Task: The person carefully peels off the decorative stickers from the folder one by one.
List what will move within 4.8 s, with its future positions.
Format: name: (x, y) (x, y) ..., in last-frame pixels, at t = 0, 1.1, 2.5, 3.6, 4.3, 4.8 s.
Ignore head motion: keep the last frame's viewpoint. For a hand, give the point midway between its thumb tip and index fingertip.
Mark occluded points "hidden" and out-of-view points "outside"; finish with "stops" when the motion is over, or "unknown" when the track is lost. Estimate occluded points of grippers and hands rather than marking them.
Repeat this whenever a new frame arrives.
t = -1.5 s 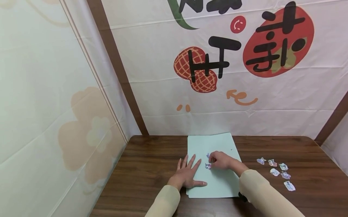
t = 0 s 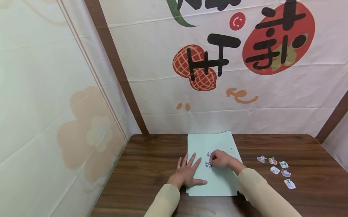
pink and purple cartoon sticker: (208, 165) (208, 165) (209, 165) (215, 165) (228, 159) (246, 159)
right hand: (203, 163) (204, 163) (205, 162) (209, 162) (222, 156) (241, 157)

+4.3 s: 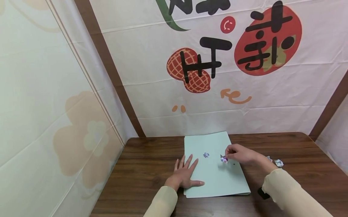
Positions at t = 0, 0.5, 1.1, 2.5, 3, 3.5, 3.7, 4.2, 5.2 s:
pink and purple cartoon sticker: (224, 159) (242, 159) (254, 164) (258, 166) stops
right hand: (218, 156) (237, 157) (250, 161) (254, 163) (254, 165) (251, 165) stops

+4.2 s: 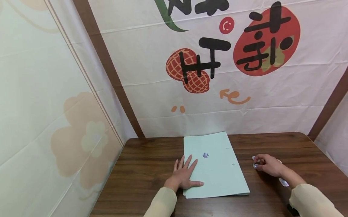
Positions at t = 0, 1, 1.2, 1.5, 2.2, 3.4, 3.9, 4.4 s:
right hand: (247, 165) (249, 165) (250, 166) (250, 167) (254, 168) (229, 158) (216, 157) (207, 157)

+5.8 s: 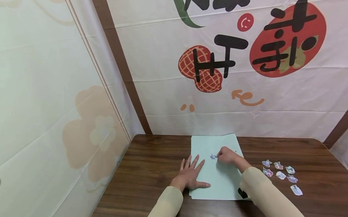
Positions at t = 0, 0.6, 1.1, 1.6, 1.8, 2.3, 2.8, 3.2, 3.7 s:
blue-purple cartoon sticker: (213, 157) (214, 157) (214, 157) (213, 156) (213, 157) (213, 157) (214, 158) (218, 160) (231, 162)
right hand: (210, 158) (211, 157) (211, 156) (210, 155) (210, 156) (211, 156) (211, 157) (216, 159) (228, 162)

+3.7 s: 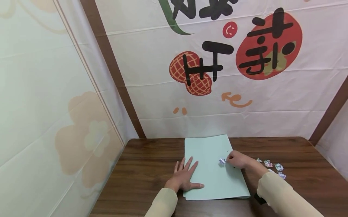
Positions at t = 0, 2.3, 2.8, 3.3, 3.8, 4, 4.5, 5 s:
blue-purple cartoon sticker: (222, 162) hidden hidden (271, 180) (270, 180) (270, 181) (272, 181) hidden

